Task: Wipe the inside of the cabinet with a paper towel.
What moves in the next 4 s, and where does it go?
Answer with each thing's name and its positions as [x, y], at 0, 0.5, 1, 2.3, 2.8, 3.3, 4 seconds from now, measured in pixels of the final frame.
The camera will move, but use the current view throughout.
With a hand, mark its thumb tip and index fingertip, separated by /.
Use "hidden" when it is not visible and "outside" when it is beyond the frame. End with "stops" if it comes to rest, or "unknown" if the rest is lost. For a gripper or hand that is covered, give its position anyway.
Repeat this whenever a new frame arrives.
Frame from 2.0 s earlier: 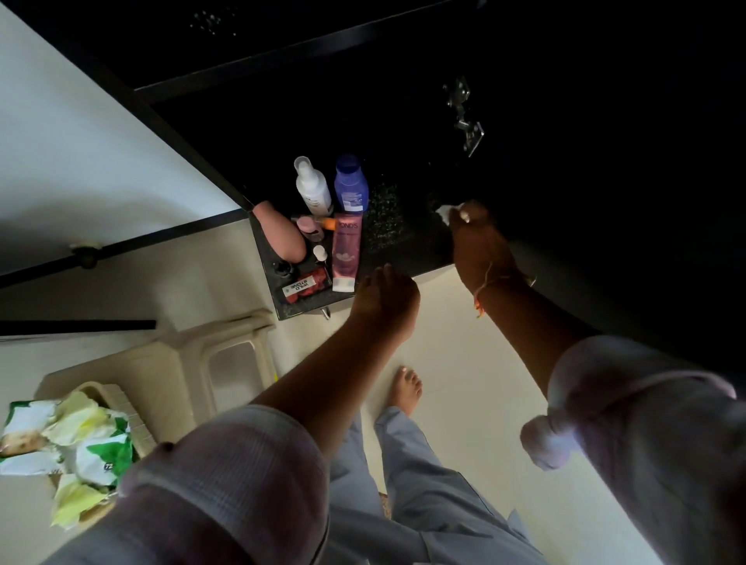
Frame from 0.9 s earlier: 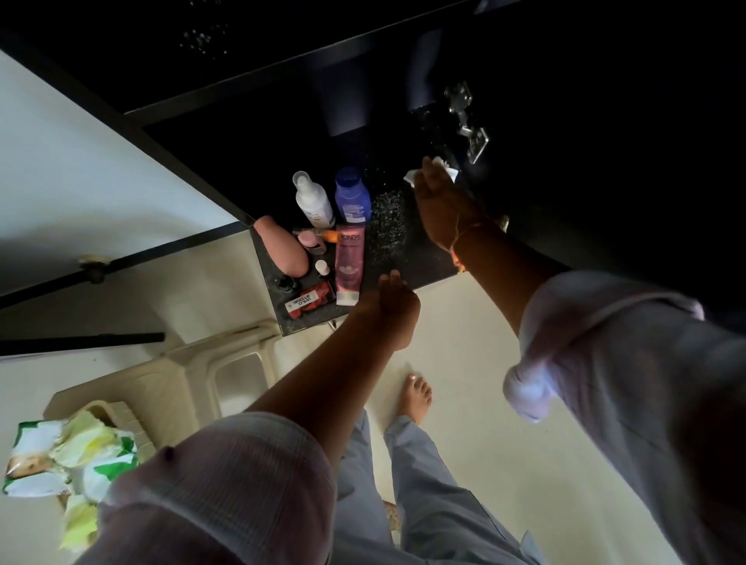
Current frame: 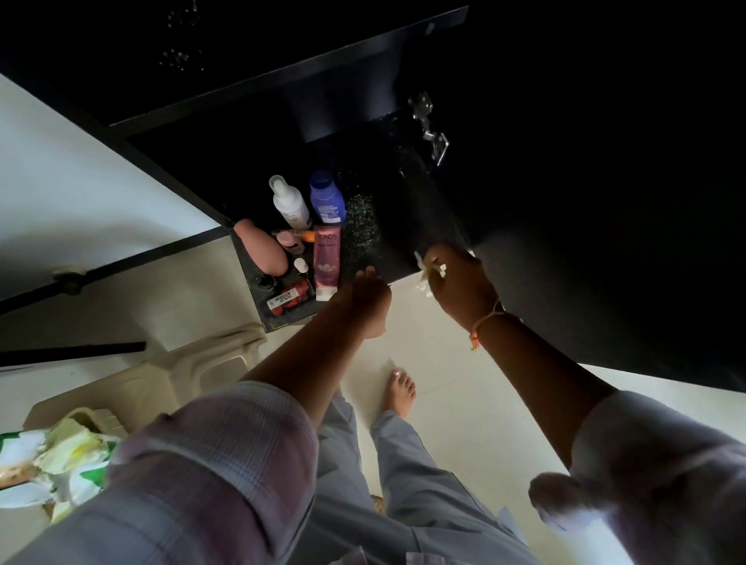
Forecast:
crumpled pale paper towel: [429, 275] [425, 237] [387, 265] hidden [381, 236] [361, 196] [350, 289]
left hand: [381, 322]/[373, 269] [376, 319]/[373, 270] [379, 315]/[375, 266] [379, 302]/[364, 265] [382, 307]/[363, 267] [377, 309]/[357, 267] [364, 337]/[358, 300]
right hand: [436, 268]/[429, 259] [429, 247]/[435, 225] [387, 266]/[393, 279] unknown

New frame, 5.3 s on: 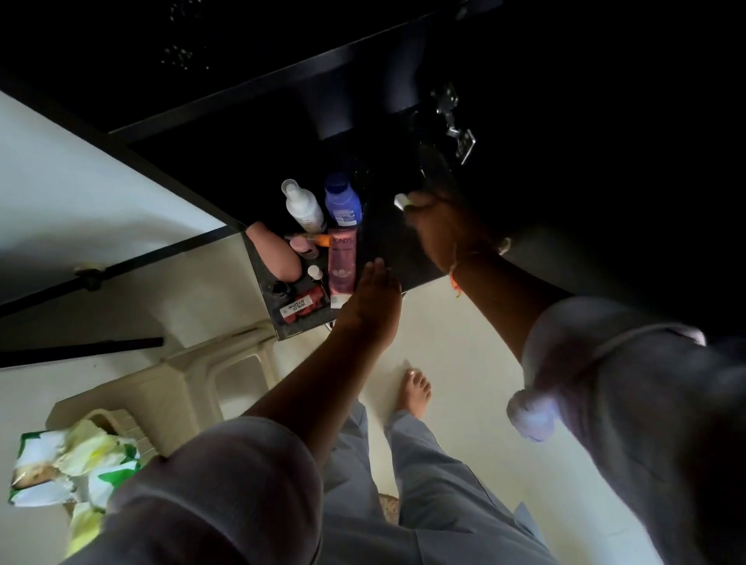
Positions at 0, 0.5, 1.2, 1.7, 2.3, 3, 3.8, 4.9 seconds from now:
crumpled pale paper towel: [403, 203] [432, 160] [415, 177] [407, 194] [432, 193] [448, 193] [474, 243] [352, 341]
left hand: [383, 293]/[382, 258] [383, 297]/[384, 259] [386, 302]/[385, 260] [383, 301]/[386, 259] [387, 301]/[387, 257] [386, 304]/[388, 260] [383, 304]/[386, 260] [364, 352]/[344, 318]
right hand: [399, 210]/[399, 208] [439, 181]/[433, 168] [415, 180]/[419, 170] [422, 199]/[415, 208] [436, 223]/[440, 193] [452, 204]/[456, 185] [467, 275]/[473, 256] [360, 330]/[360, 323]

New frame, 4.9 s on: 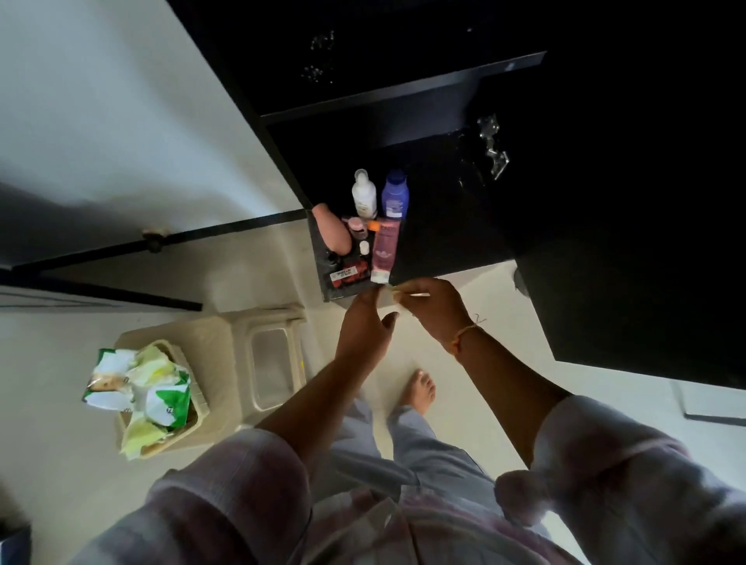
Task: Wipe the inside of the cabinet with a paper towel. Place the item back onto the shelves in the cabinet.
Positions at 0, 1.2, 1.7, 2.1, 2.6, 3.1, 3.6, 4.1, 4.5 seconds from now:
crumpled pale paper towel: [393, 294] [106, 406] [80, 405] [75, 411] hidden hidden hidden hidden hidden
white bottle: [364, 195] [364, 195] [364, 195] [364, 195] [364, 195] [366, 195] [382, 191] [456, 175] [466, 171]
blue lotion bottle: [395, 196] [395, 196] [395, 196] [395, 196] [395, 196] [394, 196] [409, 191] [485, 185] [480, 183]
left hand: [395, 313]/[383, 285] [137, 406]/[127, 401] [119, 394]/[102, 393] [176, 335]/[174, 324] [326, 241]/[330, 243] [369, 185]/[365, 148] [377, 171]/[378, 155] [456, 154]/[460, 140] [470, 148]/[473, 144]
right hand: [395, 295]/[396, 291] [171, 388]/[175, 386] [155, 376]/[159, 367] [185, 328]/[182, 318] [370, 251]/[372, 258] [395, 201]/[399, 164] [409, 178]/[415, 154] [500, 174]/[490, 173] [503, 169]/[492, 173]

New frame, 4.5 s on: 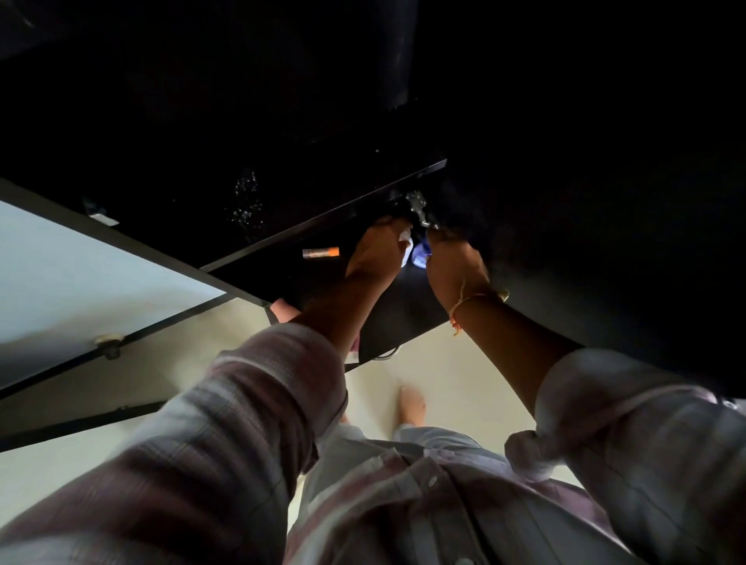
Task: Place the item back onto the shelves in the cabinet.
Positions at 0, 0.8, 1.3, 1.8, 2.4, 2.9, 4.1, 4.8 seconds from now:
pink face wash tube: [353, 350] [353, 350] [353, 350] [347, 326] [346, 324] [398, 322] [434, 289] [440, 286]
white-capped nail polish bottle: [328, 338] [328, 338] [328, 338] [328, 338] [329, 340] [359, 316] [420, 279] [421, 279]
left hand: [403, 236]/[405, 228] [407, 244]/[401, 237] [346, 284]/[345, 277] [329, 322]/[323, 311] [326, 350]/[332, 333] [356, 321]/[357, 319] [420, 278]/[421, 282] [415, 297]/[410, 290]
right hand: [437, 249]/[429, 251] [434, 256]/[428, 240] [388, 316]/[397, 320] [341, 338]/[364, 338] [342, 341]/[351, 349] [391, 329]/[393, 344] [425, 320]/[425, 302] [429, 323]/[429, 297]

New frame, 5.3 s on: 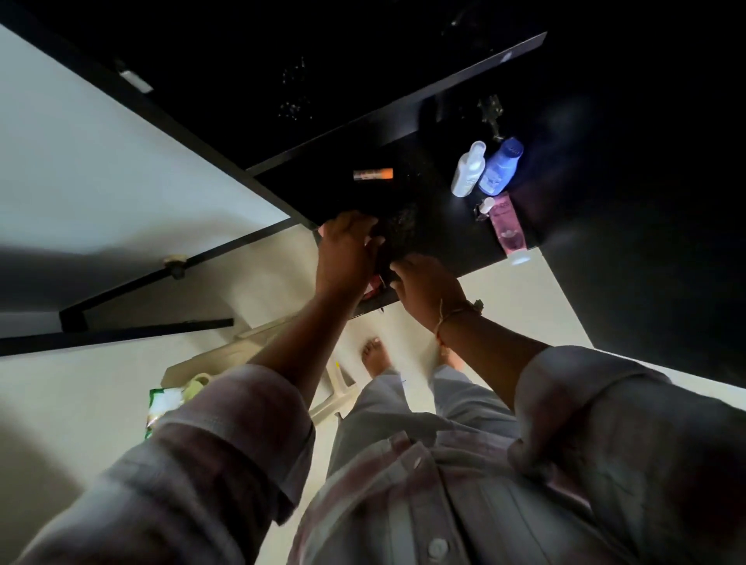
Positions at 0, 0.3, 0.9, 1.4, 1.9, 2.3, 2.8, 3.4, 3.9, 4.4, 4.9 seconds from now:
peach-pink bottle: [335, 245] [335, 245] [335, 245] [335, 245] [335, 245] [335, 245] [345, 250] [342, 242] [349, 245] [417, 231] [447, 216]
small pink-lidded jar: [367, 244] [366, 244] [404, 224] [463, 205] [467, 201] stops
small red labelled pack: [372, 288] [363, 292] [434, 258] [483, 235] [483, 232] [478, 240] [482, 234] stops
small black bottle: [346, 277] [346, 277] [346, 277] [346, 277] [346, 277] [346, 277] [346, 277] [345, 278] [378, 274] [451, 256] [472, 242]
left hand: [375, 240]/[372, 220] [358, 249]/[366, 232] [400, 216]/[400, 213] [465, 199]/[463, 192] [474, 199]/[464, 188] [440, 220]/[435, 204] [323, 245]/[336, 225] [320, 256]/[327, 249] [351, 245]/[323, 240] [424, 232]/[411, 228] [445, 220]/[436, 220]
right hand: [394, 284]/[393, 269] [377, 297]/[372, 272] [442, 280]/[453, 262] [489, 250]/[501, 238] [489, 249]/[503, 234] [477, 257]/[492, 239] [388, 288]/[397, 268] [337, 287]/[339, 270] [370, 277]/[372, 263] [447, 259]/[450, 247] [467, 244]/[470, 231]

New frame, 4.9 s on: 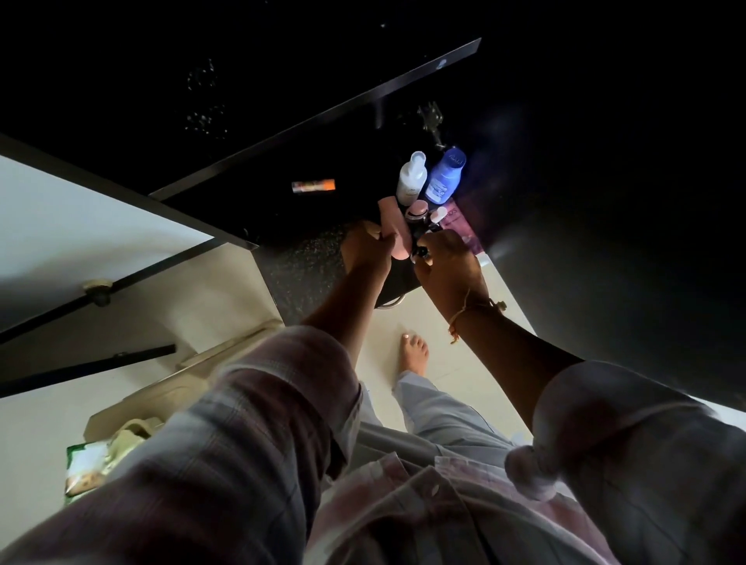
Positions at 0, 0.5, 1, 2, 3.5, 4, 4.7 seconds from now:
orange lip balm stick: [314, 185] [314, 185] [322, 185] [375, 211] [347, 237] stops
left hand: [393, 232]/[384, 233] [391, 244]/[380, 233] [322, 194]/[312, 166] [374, 208]/[367, 215] [145, 503]/[112, 495] [139, 477]/[127, 465] [82, 479]/[92, 468]
right hand: [417, 258]/[419, 243] [416, 264]/[421, 246] [414, 264]/[435, 237] [415, 264]/[432, 237] [144, 502]/[120, 463] [155, 485]/[141, 447] [146, 473]/[139, 434]

